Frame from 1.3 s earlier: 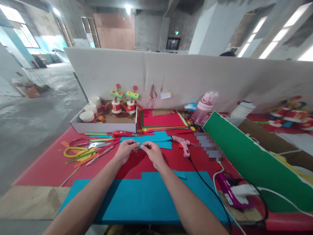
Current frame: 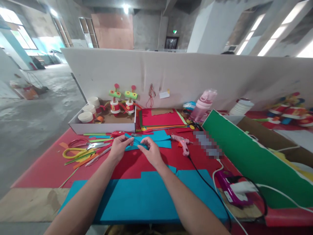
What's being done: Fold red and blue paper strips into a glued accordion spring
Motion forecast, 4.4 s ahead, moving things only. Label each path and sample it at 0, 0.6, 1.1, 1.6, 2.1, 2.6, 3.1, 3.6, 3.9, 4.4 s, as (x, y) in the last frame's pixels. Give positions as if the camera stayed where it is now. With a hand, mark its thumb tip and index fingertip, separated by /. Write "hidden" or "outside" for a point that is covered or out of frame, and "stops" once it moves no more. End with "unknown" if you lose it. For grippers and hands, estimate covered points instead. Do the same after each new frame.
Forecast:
long narrow blue paper strip: (151, 152) (147, 147) (147, 147) (147, 149) (146, 148) (141, 146) (139, 149) (142, 145) (140, 144) (139, 143)
left hand: (134, 138)/(131, 143) (131, 136)/(129, 140) (134, 137)/(131, 142) (135, 138)/(132, 142) (140, 144)/(138, 146) (135, 140)/(132, 143) (133, 138)/(128, 143) (140, 142)/(140, 146) (137, 139)/(135, 144) (135, 139)/(134, 144)
right hand: (139, 145)/(141, 143) (142, 144)/(142, 146) (140, 145)/(140, 140) (139, 145)/(137, 144) (141, 143)/(139, 148) (140, 145)/(138, 150) (138, 147)/(137, 151) (141, 143)/(139, 148) (139, 145)/(137, 150) (139, 145)/(140, 145)

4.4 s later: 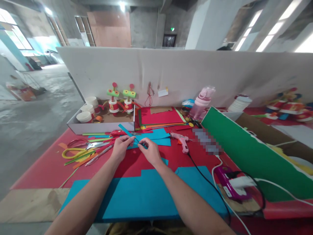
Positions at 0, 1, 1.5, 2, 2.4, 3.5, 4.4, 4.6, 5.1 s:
right hand: (138, 144)/(139, 144) (140, 143)/(139, 141) (138, 144)/(139, 144) (138, 144)/(140, 145) (138, 143)/(139, 146) (137, 144)/(137, 149) stops

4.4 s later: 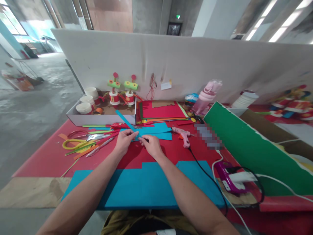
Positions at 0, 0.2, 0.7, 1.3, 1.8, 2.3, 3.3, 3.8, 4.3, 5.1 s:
long narrow blue paper strip: (136, 133) (136, 132) (134, 132) (132, 130) (131, 130) (130, 128) (131, 124) (127, 124) (126, 124) (121, 122)

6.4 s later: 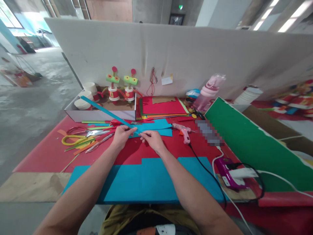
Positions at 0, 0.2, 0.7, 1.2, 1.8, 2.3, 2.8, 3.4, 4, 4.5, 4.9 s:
long narrow blue paper strip: (114, 116) (116, 117) (113, 114) (117, 115) (124, 125) (147, 134) (141, 138) (141, 140) (143, 143) stops
left hand: (138, 128)/(134, 134) (141, 130)/(138, 135) (139, 129)/(135, 135) (136, 128)/(134, 132) (134, 125)/(132, 127) (137, 130)/(139, 125) (147, 138)/(147, 142) (146, 139)/(144, 147) (148, 141)/(147, 149) (149, 141)/(148, 144) (148, 139)/(149, 147)
right hand: (140, 133)/(139, 136) (141, 132)/(140, 136) (139, 133)/(139, 137) (141, 133)/(141, 138) (144, 132)/(145, 133) (165, 121)/(164, 126) (150, 124)/(147, 125) (148, 125)/(141, 129) (166, 117)/(154, 120) (149, 123)/(141, 125) (151, 123)/(141, 123)

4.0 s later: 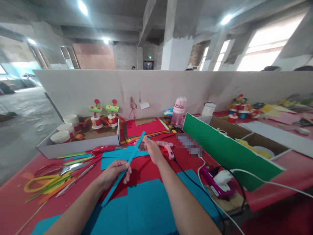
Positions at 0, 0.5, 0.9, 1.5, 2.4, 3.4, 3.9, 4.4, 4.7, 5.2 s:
long narrow blue paper strip: (126, 167) (128, 167) (127, 168) (136, 191) (133, 182) (134, 185) (135, 186) (134, 183) (134, 178) (128, 175)
left hand: (131, 164)/(131, 174) (132, 163)/(133, 167) (131, 162)/(134, 171) unknown
right hand: (145, 136)/(136, 141) (130, 145)/(123, 148) (132, 145)/(124, 147) (121, 156)/(118, 162) (120, 159)/(114, 165) (119, 157)/(118, 166) (122, 159)/(123, 167) (123, 158)/(120, 165) (122, 156)/(121, 163) (118, 159)/(118, 166)

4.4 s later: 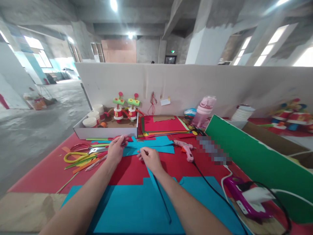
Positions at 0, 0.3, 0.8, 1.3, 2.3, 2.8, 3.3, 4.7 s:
long narrow blue paper strip: (151, 175) (150, 171) (145, 166) (138, 157) (135, 149) (134, 145) (129, 141) (114, 133)
left hand: (127, 136)/(129, 137) (141, 145)/(141, 150) (137, 142)/(136, 147) (129, 136)/(131, 139) (135, 140)/(133, 147) (136, 142)/(138, 145) (136, 141)/(137, 144) (124, 137)/(123, 144)
right hand: (141, 149)/(138, 155) (141, 147)/(139, 154) (136, 149)/(136, 156) (135, 151)/(135, 158) (136, 151)/(135, 157) (137, 150)/(135, 156) (137, 150)/(135, 156) (143, 145)/(145, 153)

